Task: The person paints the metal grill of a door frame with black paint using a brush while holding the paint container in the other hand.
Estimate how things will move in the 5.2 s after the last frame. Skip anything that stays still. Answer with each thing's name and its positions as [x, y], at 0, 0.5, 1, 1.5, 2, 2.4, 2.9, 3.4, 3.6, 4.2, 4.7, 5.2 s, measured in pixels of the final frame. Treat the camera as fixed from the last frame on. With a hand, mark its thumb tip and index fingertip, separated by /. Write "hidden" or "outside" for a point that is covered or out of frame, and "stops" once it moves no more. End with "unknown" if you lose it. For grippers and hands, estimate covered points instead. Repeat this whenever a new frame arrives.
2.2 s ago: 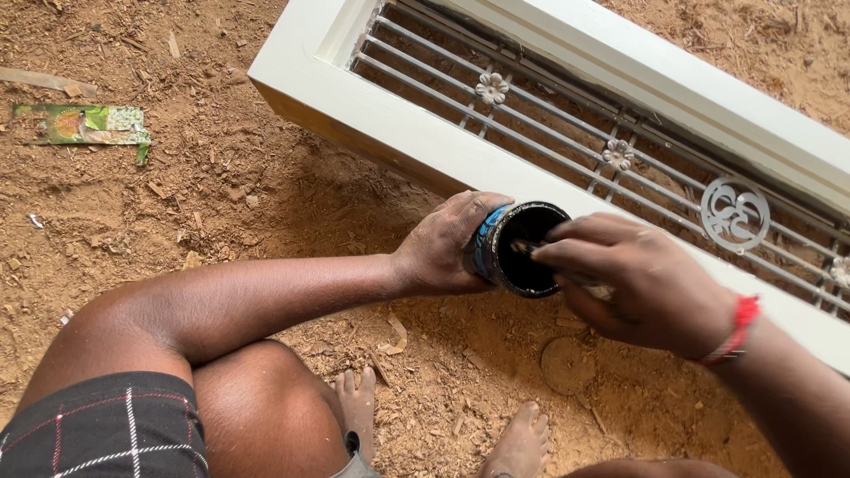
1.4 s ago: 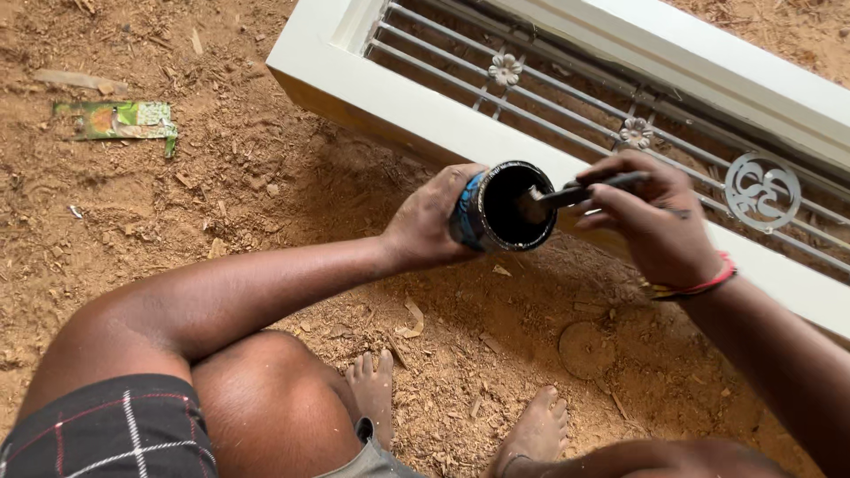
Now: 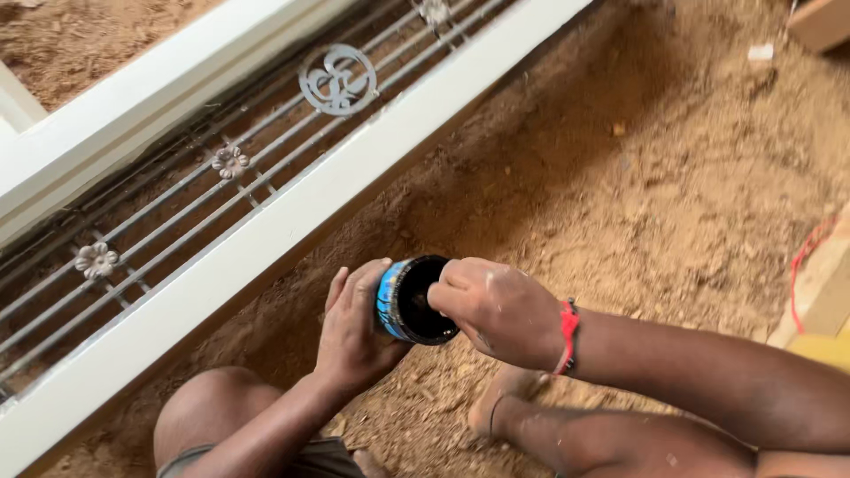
small blue paint can: [417, 300] [433, 258] [429, 250] [408, 249] [306, 234] [333, 302] [411, 250] [396, 247] [393, 245] [393, 236] [401, 237] [404, 235]
black-handled paintbrush: [425, 299] [500, 252] [510, 262] [499, 274] [443, 243] [414, 233] [433, 193] [429, 182] [432, 174] [451, 152] [469, 135] [490, 114]
left hand: [421, 330]/[388, 264] [437, 295]/[404, 230] [430, 280]/[395, 219] [403, 280]/[366, 224] [336, 284]/[276, 215] [352, 332]/[303, 283] [425, 276]/[386, 230] [412, 276]/[370, 235] [414, 271]/[368, 235] [417, 264]/[369, 227] [423, 265]/[377, 226] [431, 262]/[385, 220]
right hand: [445, 311]/[443, 300] [526, 253]/[527, 248] [549, 280]/[532, 258] [540, 293]/[519, 272] [487, 252]/[463, 241] [448, 243]/[428, 231] [454, 207]/[446, 194] [449, 195]/[442, 185] [452, 188]/[446, 178] [468, 168]/[464, 159] [484, 148]/[483, 139] [504, 128]/[505, 119]

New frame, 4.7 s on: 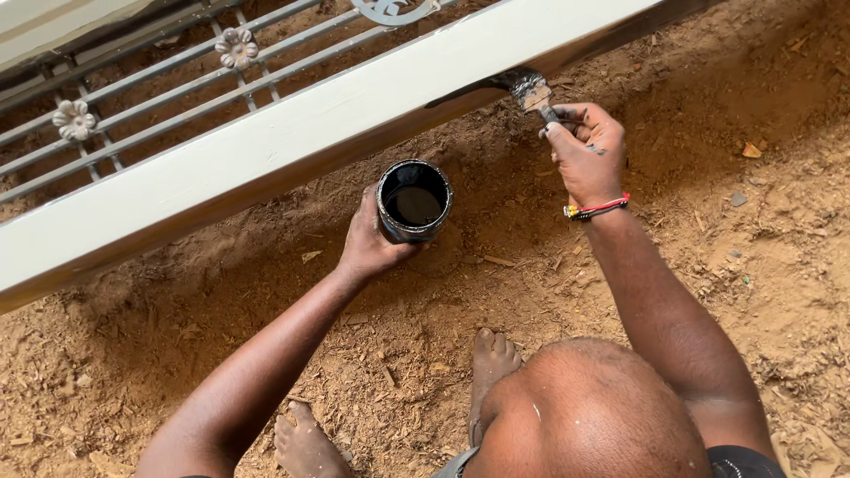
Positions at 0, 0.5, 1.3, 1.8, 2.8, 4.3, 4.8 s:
black-handled paintbrush: [538, 100] [576, 79] [672, 42] [629, 52] [565, 90] [588, 80] [547, 98]
right hand: [550, 123]/[553, 110] [588, 104]/[593, 92] [666, 75]/[680, 66] [623, 82]/[635, 72] [578, 112]/[577, 100] [600, 105]/[602, 92] [566, 125]/[567, 112]

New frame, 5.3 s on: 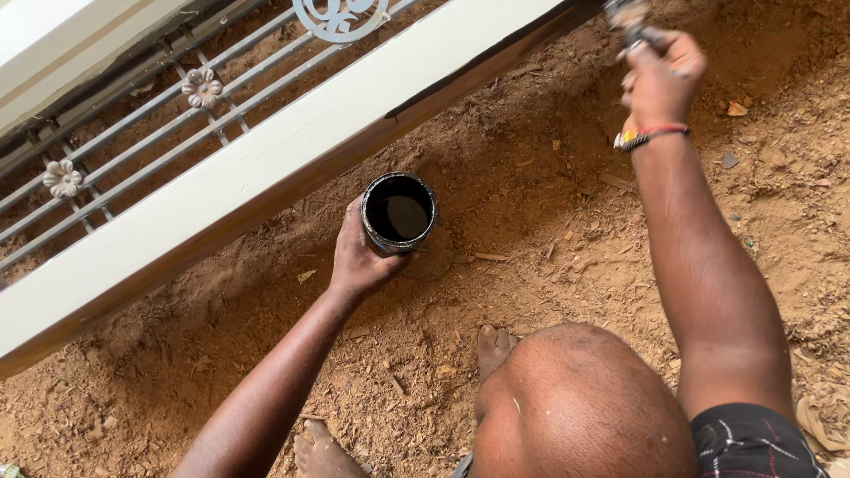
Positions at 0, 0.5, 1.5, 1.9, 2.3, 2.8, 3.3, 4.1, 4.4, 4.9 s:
small blue paint can: [398, 214] [403, 213] [388, 226] [408, 230] [437, 250] [399, 239] [390, 205] [277, 242] [260, 274] [228, 280]
black-handled paintbrush: [632, 21] [582, 43] [467, 162] [415, 227] [430, 273] [406, 254] [445, 212] [348, 234] [337, 266] [303, 238]
left hand: [419, 251]/[374, 191] [419, 249]/[378, 192] [398, 262]/[357, 203] [411, 249]/[368, 206] [446, 272]/[411, 226] [407, 257]/[365, 218] [398, 230]/[353, 185] [289, 274]/[248, 216] [280, 307]/[227, 256] [257, 315]/[198, 273]
right hand: [640, 43]/[640, 33] [596, 62]/[597, 49] [500, 181]/[484, 162] [462, 227]/[439, 221] [464, 287]/[452, 278] [422, 255]/[413, 246] [487, 213]/[481, 208] [387, 230]/[376, 224] [372, 269]/[359, 264] [337, 250]/[328, 246]

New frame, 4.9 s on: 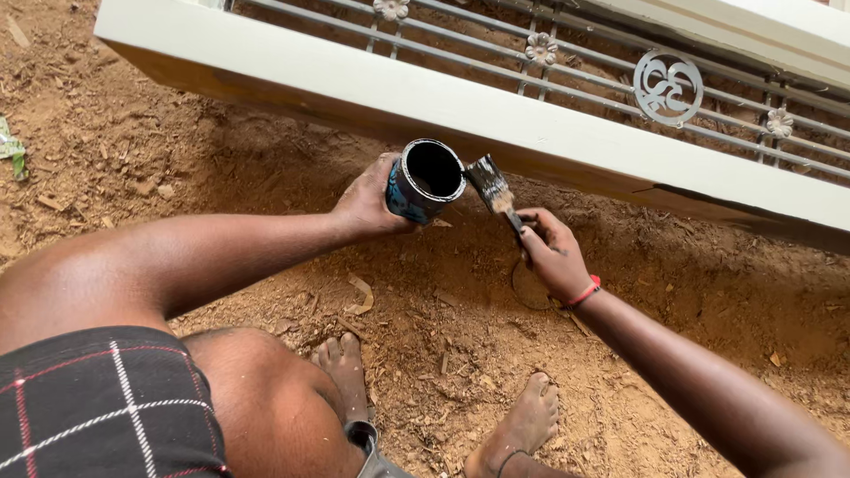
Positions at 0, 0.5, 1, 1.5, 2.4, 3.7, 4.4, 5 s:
small blue paint can: [425, 181] [421, 203] [433, 211] [440, 217] [452, 227] [457, 234] [455, 234] [448, 237]
black-handled paintbrush: [502, 202] [512, 180] [531, 180] [544, 186] [568, 193] [660, 218] [625, 236] [598, 239]
left hand: [423, 224]/[404, 154] [408, 245]/[403, 178] [417, 253]/[418, 185] [424, 258]/[427, 192] [434, 268]/[441, 205] [437, 273]/[448, 210] [435, 272]/[448, 209] [433, 269]/[441, 203]
right hand: [522, 231]/[513, 223] [529, 208]/[522, 199] [549, 209]/[542, 200] [561, 215]/[555, 206] [584, 225]/[577, 215] [642, 246]/[649, 241] [621, 267]/[625, 259] [608, 267]/[620, 255]

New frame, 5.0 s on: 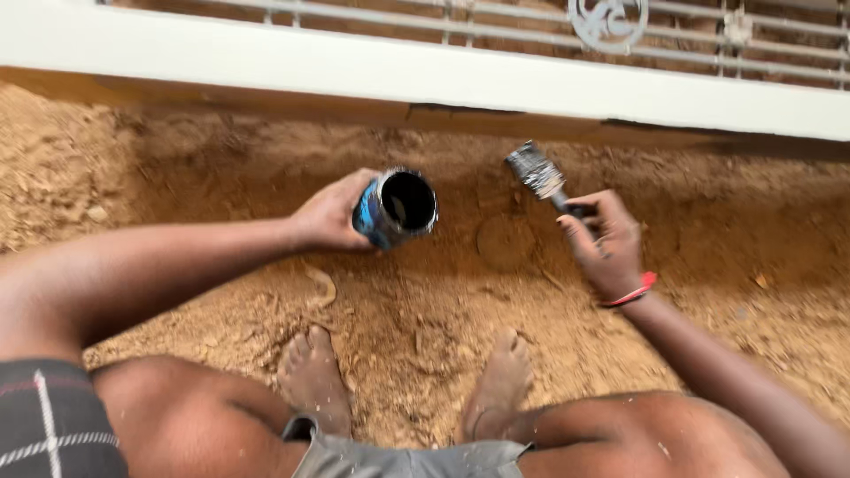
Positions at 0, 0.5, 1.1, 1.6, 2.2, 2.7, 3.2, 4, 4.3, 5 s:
small blue paint can: [396, 208] [411, 205] [427, 198] [426, 206] [428, 208] [423, 209] [413, 218] [418, 216] [414, 221] [420, 226]
black-handled paintbrush: [551, 187] [523, 158] [554, 153] [571, 153] [604, 157] [663, 176] [516, 167] [599, 150] [512, 173] [693, 171]
left hand: [384, 244]/[385, 173] [395, 240]/[402, 177] [416, 235]/[410, 180] [413, 243]/[409, 188] [414, 245]/[414, 186] [410, 244]/[412, 185] [402, 254]/[405, 194] [400, 250]/[415, 189] stops
right hand: [564, 215]/[575, 201] [534, 185]/[541, 170] [559, 181]/[569, 169] [578, 181]/[589, 170] [606, 186]/[619, 174] [655, 200]/[660, 194] [530, 201]/[527, 179] [586, 182]/[595, 171] [527, 204]/[525, 189] [682, 186]/[688, 179]

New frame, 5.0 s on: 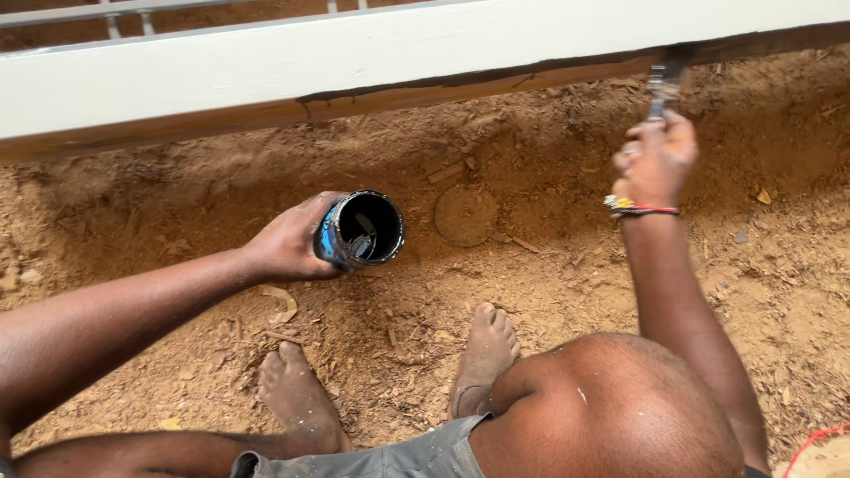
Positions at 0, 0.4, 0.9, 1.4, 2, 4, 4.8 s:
small blue paint can: [360, 231] [379, 228] [372, 227] [402, 215] [504, 174] [487, 148] [476, 201]
black-handled paintbrush: [661, 96] [559, 129] [786, 86] [594, 104] [694, 92] hidden hidden
left hand: [348, 267]/[349, 196] [369, 267]/[370, 198] [363, 270]/[362, 194] [384, 255]/[394, 180] [484, 218]/[502, 139] [499, 193]/[491, 130] [464, 233]/[487, 151]
right hand: [650, 117]/[657, 106] [579, 164]/[574, 141] [768, 116]/[781, 104] [621, 139]/[622, 125] [704, 120]/[716, 106] unknown

